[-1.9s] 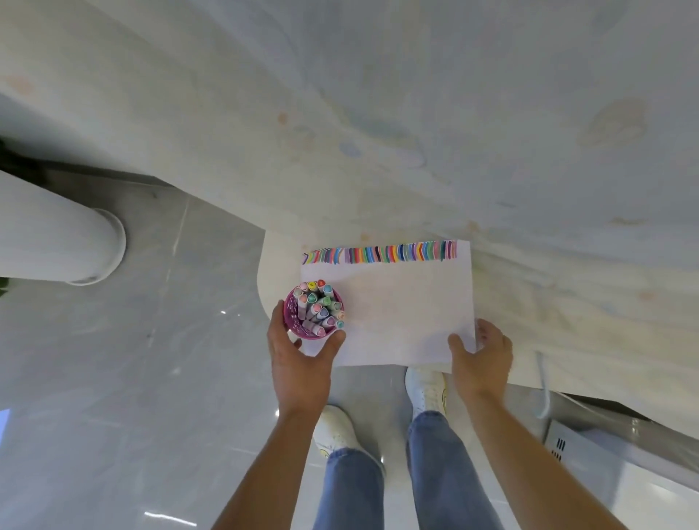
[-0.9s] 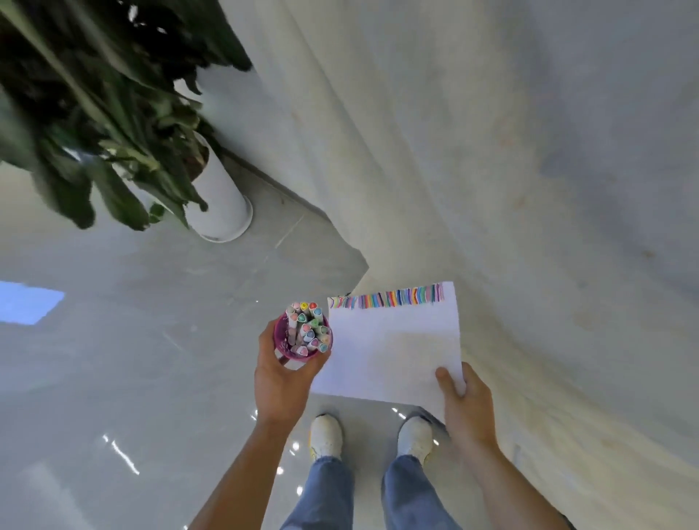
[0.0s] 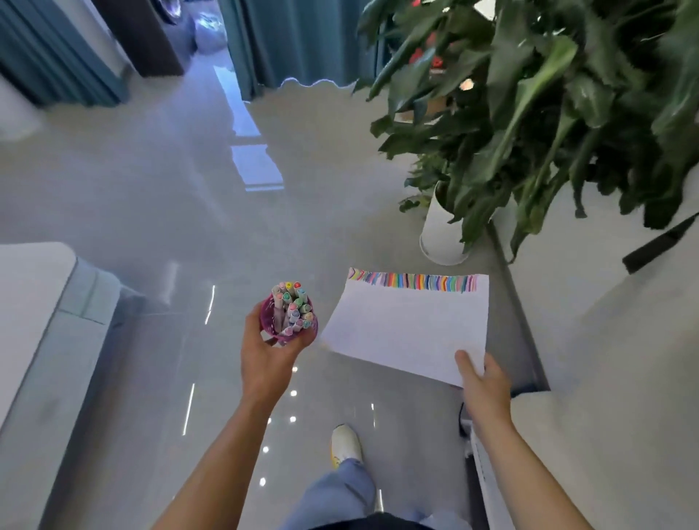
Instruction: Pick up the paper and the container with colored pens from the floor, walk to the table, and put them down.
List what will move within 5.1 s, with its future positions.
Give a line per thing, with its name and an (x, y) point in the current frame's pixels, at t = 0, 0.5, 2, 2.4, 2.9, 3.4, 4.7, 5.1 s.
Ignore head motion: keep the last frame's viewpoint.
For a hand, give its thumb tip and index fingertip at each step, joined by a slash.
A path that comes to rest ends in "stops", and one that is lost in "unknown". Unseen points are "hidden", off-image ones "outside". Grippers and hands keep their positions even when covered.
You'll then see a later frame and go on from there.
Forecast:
white paper with colored stripes: (413, 325) (319, 257) (114, 126) (81, 99) (25, 87) outside outside outside
magenta pen cup: (286, 322) (182, 286) outside outside outside outside outside outside
bunch of white colored markers: (292, 308) (184, 272) outside outside outside outside outside outside
left hand: (318, 336)/(283, 302) (216, 288)/(172, 271) (25, 128)/outside outside outside outside outside outside
right hand: (461, 353)/(460, 349) (358, 271)/(357, 269) (129, 109)/(131, 112) (90, 74)/(91, 76) (31, 55)/(35, 62) outside outside outside

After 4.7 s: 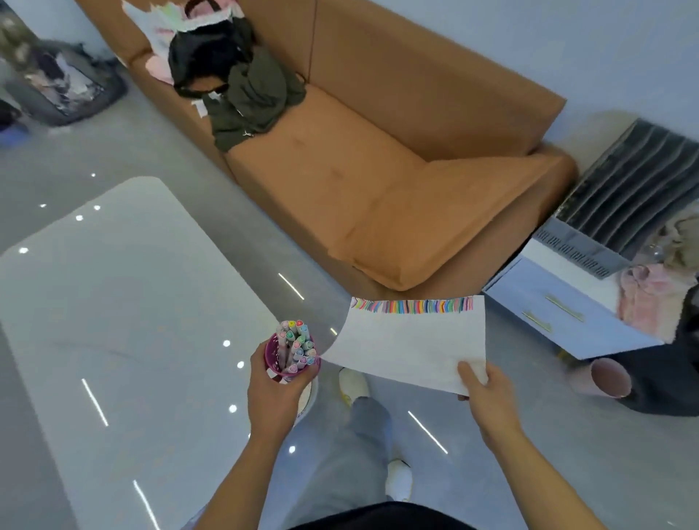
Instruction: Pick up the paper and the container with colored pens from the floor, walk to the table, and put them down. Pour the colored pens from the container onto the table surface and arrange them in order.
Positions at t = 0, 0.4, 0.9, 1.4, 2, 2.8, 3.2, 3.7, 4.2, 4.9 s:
white paper with colored stripes: (413, 341) (334, 243) (249, 193) (184, 188) (135, 224) (145, 260) (189, 294) (196, 293) (204, 285) (203, 277)
magenta pen cup: (289, 358) (233, 291) (178, 258) (140, 251) (118, 282) (177, 295) (208, 331) (220, 328) (223, 318) (223, 320)
bunch of white colored markers: (296, 345) (233, 275) (170, 241) (123, 234) (94, 270) (155, 291) (193, 327) (207, 326) (210, 316) (209, 314)
left hand: (321, 370)/(283, 340) (258, 285)/(216, 275) (197, 241)/(155, 245) (149, 224)/(112, 245) (121, 255)/(88, 279) (164, 271)/(157, 301) (199, 309)/(195, 337) (214, 309)/(212, 333) (220, 302)/(214, 327) (219, 307)/(204, 325)
right hand: (466, 366)/(463, 363) (377, 244)/(377, 241) (279, 178)/(278, 179) (207, 166)/(206, 168) (152, 195)/(156, 198) (140, 234)/(141, 237) (181, 267)/(181, 269) (182, 268)/(182, 268) (199, 264)/(182, 262) (224, 309)/(192, 323)

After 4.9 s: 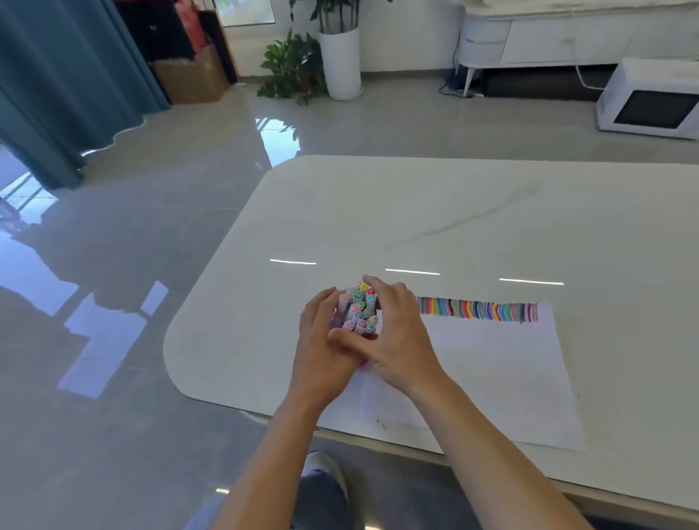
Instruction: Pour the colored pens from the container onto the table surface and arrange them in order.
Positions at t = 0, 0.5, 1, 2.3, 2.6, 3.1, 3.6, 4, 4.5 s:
magenta pen cup: (352, 333) (335, 332) (334, 331) (318, 316) stops
bunch of white colored markers: (358, 309) (346, 306) (345, 306) (423, 347) (452, 352) (507, 352) (405, 328) (388, 323) (396, 328)
left hand: (370, 341)/(348, 292) (362, 340)/(345, 292) (361, 339)/(342, 291) (375, 343)/(381, 324) (385, 354)/(383, 323) (393, 359)/(386, 324) (404, 343)/(399, 306) (392, 338)/(388, 305) (395, 347)/(391, 309)
right hand: (330, 332)/(363, 275) (327, 300)/(337, 287) (329, 292)/(334, 289) (463, 319)/(449, 323) (494, 324)/(478, 327) (550, 328)/(537, 334) (434, 311)/(421, 312) (414, 304)/(406, 306) (445, 323)/(438, 312)

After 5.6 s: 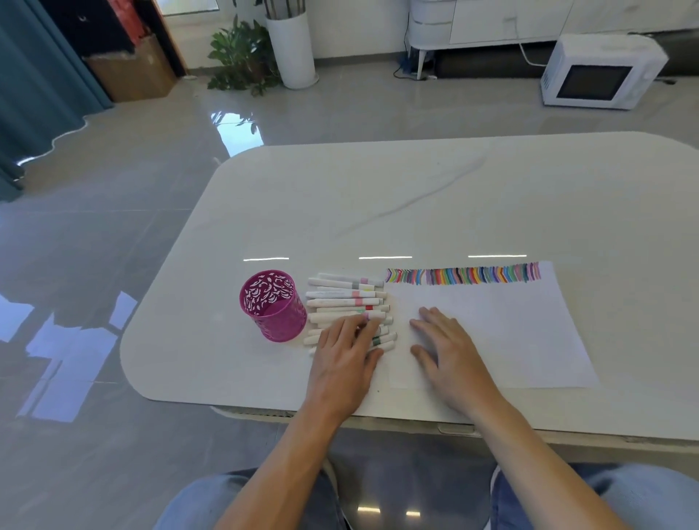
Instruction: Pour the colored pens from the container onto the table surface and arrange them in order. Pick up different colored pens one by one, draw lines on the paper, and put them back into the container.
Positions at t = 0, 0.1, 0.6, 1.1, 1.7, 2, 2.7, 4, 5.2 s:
white paper with colored stripes: (483, 326) (487, 328) (502, 332) stops
white marker with orange tip: hidden hidden hidden hidden (417, 306) (418, 286) (447, 322) (465, 308) (449, 303)
left hand: (378, 350)/(376, 322) (377, 352)/(376, 320) (376, 356)/(377, 348) (371, 356)/(374, 351) (411, 309)/(423, 281) (418, 292)/(426, 261) (435, 321)/(440, 318) (406, 306)/(414, 305) (418, 341)/(422, 339)
right hand: (413, 342)/(412, 314) (414, 344)/(414, 315) (421, 361)/(428, 335) (429, 355)/(434, 324) (427, 324)/(429, 298) (422, 304)/(417, 294) (453, 326)/(461, 332) (443, 302)/(466, 323) (429, 293)/(429, 295)

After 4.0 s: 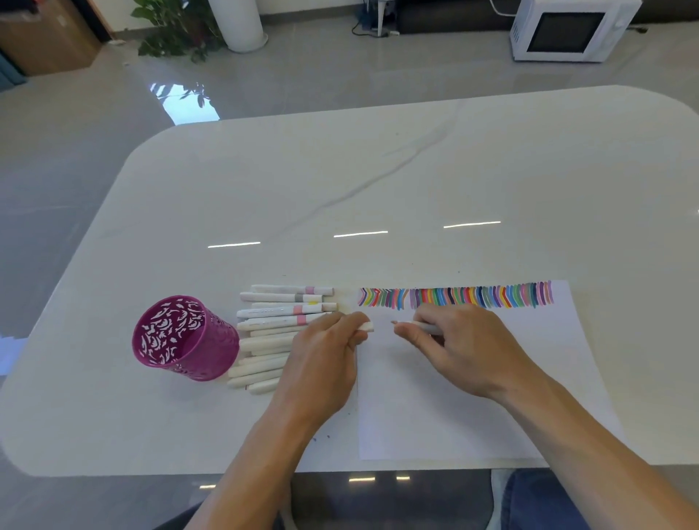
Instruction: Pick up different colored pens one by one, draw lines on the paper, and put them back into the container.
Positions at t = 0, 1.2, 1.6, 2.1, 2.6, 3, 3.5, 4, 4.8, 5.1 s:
white marker with orange tip: (428, 328) (410, 318) (407, 325) (403, 327) (400, 327) (400, 326) (400, 326) (403, 327) stops
left hand: (355, 329)/(367, 325) (375, 368)/(380, 364) (379, 373)/(382, 359) (377, 374)/(379, 360) (380, 374)/(377, 360) (385, 369)/(385, 349) (384, 370)/(384, 355) (383, 370)/(382, 359) (385, 372)/(374, 363) (384, 370)/(375, 362)
right hand: (400, 324)/(431, 343) (385, 307)/(385, 310) (378, 317)/(389, 319) (377, 317)/(391, 322) (377, 321)/(389, 323) (378, 318)/(391, 322) (378, 319)/(392, 322) (378, 320)/(395, 324) (378, 322)/(396, 327) (378, 329)/(394, 332)

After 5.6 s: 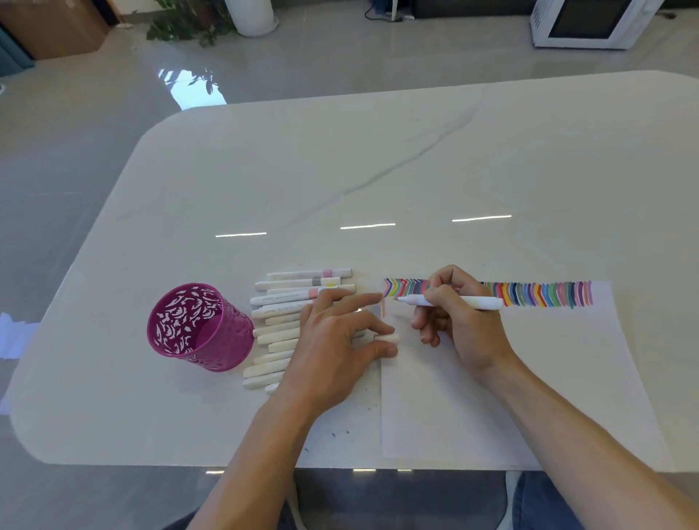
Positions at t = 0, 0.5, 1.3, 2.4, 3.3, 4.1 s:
white marker with orange tip: (450, 302) (455, 309) (442, 313) (408, 296) (213, 305) (206, 321)
left hand: (396, 344)/(391, 332) (393, 356)/(387, 344) (383, 342)/(392, 327) (371, 308)/(380, 303) (216, 299)/(216, 281) (350, 376)/(351, 362)
right hand: (426, 295)/(433, 298) (433, 302)/(438, 308) (433, 308)/(425, 317) (415, 299)/(393, 300) (418, 320)/(415, 312) (419, 334)/(425, 331)

